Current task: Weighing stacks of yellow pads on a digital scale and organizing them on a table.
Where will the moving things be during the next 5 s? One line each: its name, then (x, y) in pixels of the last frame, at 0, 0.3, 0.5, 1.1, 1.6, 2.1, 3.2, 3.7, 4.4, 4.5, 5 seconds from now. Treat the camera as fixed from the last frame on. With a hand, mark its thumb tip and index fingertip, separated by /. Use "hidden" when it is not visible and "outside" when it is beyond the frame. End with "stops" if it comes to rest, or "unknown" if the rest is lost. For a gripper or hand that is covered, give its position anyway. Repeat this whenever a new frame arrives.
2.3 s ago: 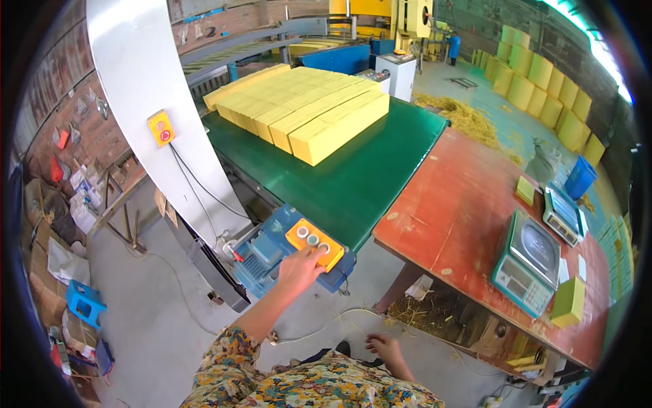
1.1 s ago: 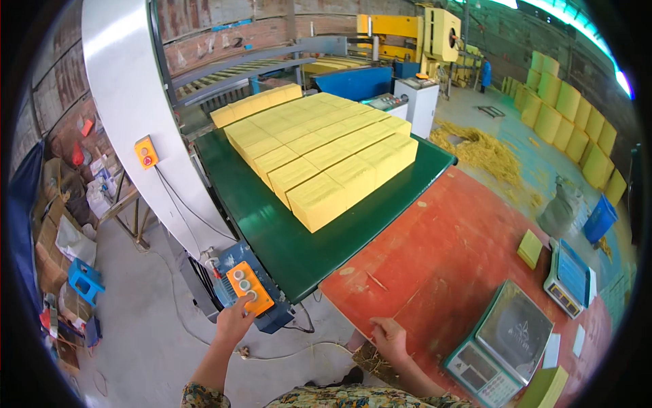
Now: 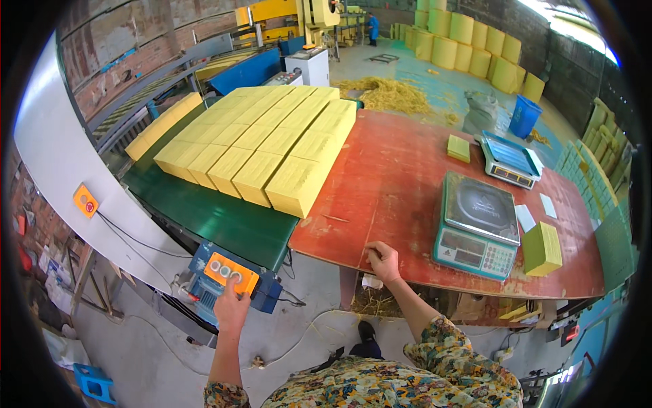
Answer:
yellow paper pad stack: (294, 186) (294, 186) (294, 186) (294, 186) (294, 186) (294, 186) (458, 232) (513, 179) (494, 196) stops
yellow paper pad stack: (317, 149) (317, 149) (317, 149) (317, 149) (317, 149) (317, 149) (317, 149) (317, 149) (403, 146) (398, 145) (407, 182)
left hand: (246, 295)/(236, 277) (245, 294)/(236, 278) (246, 295)/(236, 278) (242, 300)/(232, 282) (235, 302)/(226, 286) (280, 239)/(275, 223) (387, 251)/(389, 243) (482, 198)/(484, 197) (390, 166)/(362, 149) (392, 172)/(366, 153) (388, 239)/(393, 202)
right hand: (371, 250)/(367, 247) (370, 250)/(367, 247) (370, 251)/(367, 248) (370, 255)/(364, 254) (373, 258)/(368, 256) (390, 270)/(384, 269) (452, 280)/(449, 257) (515, 187)/(515, 175) (434, 176)/(433, 153) (406, 162)/(407, 142) (404, 200)/(402, 199)

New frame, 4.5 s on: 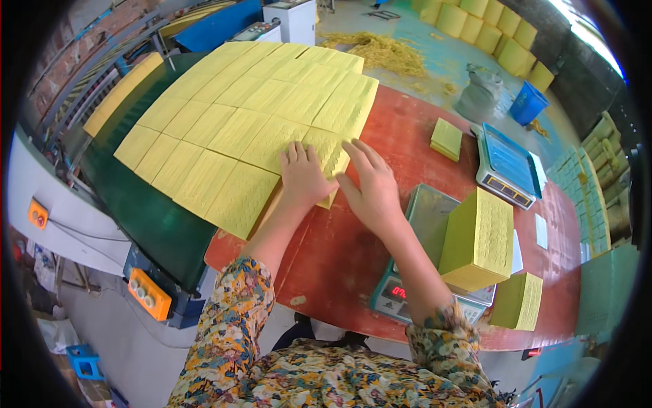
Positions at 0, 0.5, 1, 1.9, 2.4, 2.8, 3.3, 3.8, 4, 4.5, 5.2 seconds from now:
yellow paper pad stack: (477, 240) (477, 240) (477, 240) (477, 240) (477, 240) (477, 240) (477, 240) (461, 254) (464, 259) stops
yellow paper pad stack: (324, 163) (339, 253) (307, 286) (335, 308) (512, 206) (507, 210) (505, 211) (496, 200) (499, 217) stops
left hand: (340, 175)/(308, 143) (311, 278)/(323, 230) (268, 307)/(271, 291) (289, 327)/(298, 302) (517, 186)/(500, 189) (518, 195)/(494, 194) (499, 187)/(476, 190) (474, 193)/(475, 188) (450, 192)/(452, 184) (368, 271)/(378, 252) (389, 259)/(402, 249)
right hand: (347, 179)/(353, 147) (344, 225)/(345, 218) (330, 296)/(341, 279) (391, 332)/(396, 297) (525, 229)/(518, 214) (515, 226)/(507, 215) (514, 230)/(505, 220) (513, 230)/(495, 213) (521, 253)/(508, 233) (500, 328)/(489, 306) (493, 339)/(486, 316)

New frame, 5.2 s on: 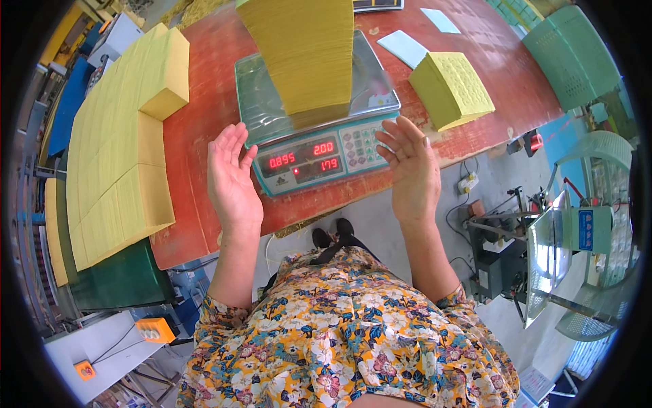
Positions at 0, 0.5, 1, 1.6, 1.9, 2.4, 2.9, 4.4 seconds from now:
yellow paper pad stack: (314, 87) (314, 87) (320, 108) (356, 120) (374, 97) (513, 87) (520, 84) (528, 44)
yellow paper pad stack: (298, 29) (298, 29) (288, 38) (315, 52) (324, 29) (513, 58) (524, 50) (537, 29)
left hand: (208, 144)/(232, 125) (214, 75)/(231, 63) (264, 97)/(269, 88) (262, 38)/(261, 31) (226, 40)/(222, 32) (515, 42)/(501, 44) (532, 44)/(514, 45) (530, 32)/(541, 22)
right hand: (427, 138)/(399, 119) (406, 98)/(381, 87) (364, 75)/(349, 63) (383, 123)/(363, 127) (421, 114)/(395, 111) (517, 98)/(505, 90) (527, 88)/(520, 88) (525, 57)/(528, 59)

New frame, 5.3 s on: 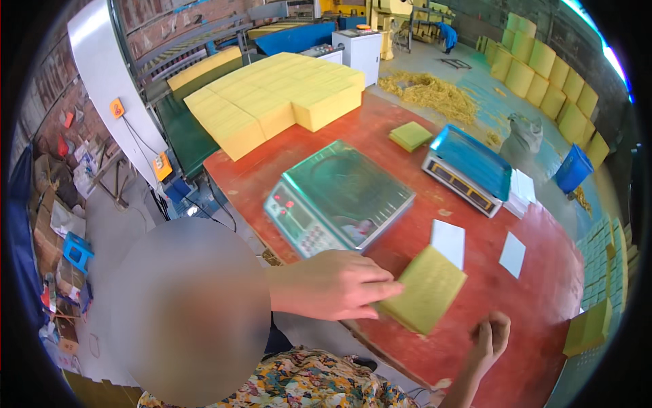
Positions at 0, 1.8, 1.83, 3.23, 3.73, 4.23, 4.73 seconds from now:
yellow paper pad stack: (318, 108) (317, 115) (313, 118) (213, 195) (280, 146) (334, 150) (305, 153)
yellow paper pad stack: (345, 94) (355, 116) (353, 120) (273, 155) stops
left hand: (372, 317)/(400, 286) (333, 130)/(328, 111) (330, 134)/(325, 114) (214, 193)/(223, 176) (290, 160)/(310, 163) (323, 169)/(341, 173) (274, 176)/(273, 142)
right hand: (486, 324)/(489, 319) (354, 101)/(364, 101) (351, 104)/(362, 104) (234, 229)/(231, 224) (264, 179)/(297, 160) (337, 159)/(359, 139) (285, 159)/(298, 130)

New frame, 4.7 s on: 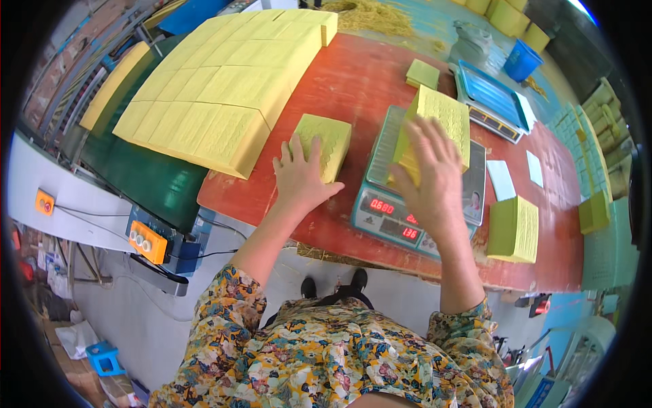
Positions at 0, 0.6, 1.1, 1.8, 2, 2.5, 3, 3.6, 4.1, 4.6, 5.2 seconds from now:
yellow paper pad stack: (433, 138) (433, 138) (433, 138) (433, 138) (433, 138) (433, 138) (433, 138) (422, 170) (435, 157) (440, 151) (440, 151)
yellow paper pad stack: (320, 148) (299, 204) (276, 226) (428, 114) (461, 82) (445, 92) (460, 103) (443, 97) (456, 92) stops
left hand: (332, 179)/(312, 135) (248, 224)/(237, 193) (246, 232)/(269, 225) (390, 115)/(403, 102) (453, 47)/(453, 64) (441, 62)/(435, 77) (462, 76)/(446, 92) (419, 92)/(428, 101) (418, 82)/(419, 88) (356, 146)/(371, 133) (350, 138)/(370, 130)
right hand: (396, 167)/(408, 124) (310, 198)/(323, 187) (290, 241)/(314, 220) (480, 147)/(472, 128) (498, 102)/(484, 90) (473, 109)/(463, 104) (479, 120)/(468, 114) (488, 134)/(474, 125) (492, 133)/(473, 122) (505, 233)/(483, 215) (502, 240)/(481, 220)

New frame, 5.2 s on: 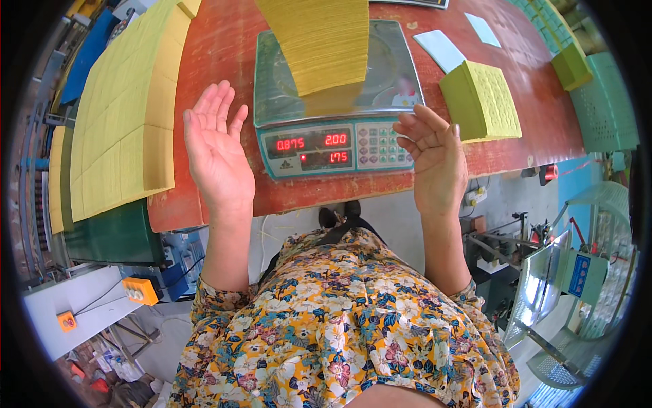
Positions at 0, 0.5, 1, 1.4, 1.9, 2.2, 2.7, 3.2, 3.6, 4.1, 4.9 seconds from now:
thin bunch of yellow embossed sheets: (494, 100) (494, 100) (496, 98) (497, 96) (497, 117) (491, 120) (490, 97) (492, 101) (487, 96) (494, 103) (434, 24)
left hand: (184, 115)/(216, 84) (423, 134)/(434, 122) (487, 136)/(493, 123) (486, 133)/(491, 125) (488, 156)/(499, 148) (462, 133)/(455, 134) (469, 106)/(464, 114) (478, 116)/(477, 101) (481, 133)/(491, 116) (483, 141)/(495, 135) (392, 14)/(384, 38)
right hand: (457, 126)/(417, 109) (478, 158)/(447, 142) (537, 178)/(523, 168) (534, 161)/(519, 155) (505, 147)/(500, 142) (507, 151)/(506, 144) (510, 124)/(509, 112) (513, 140)/(510, 131) (515, 148)/(511, 142) (519, 151)/(512, 145) (499, 49)/(474, 46)

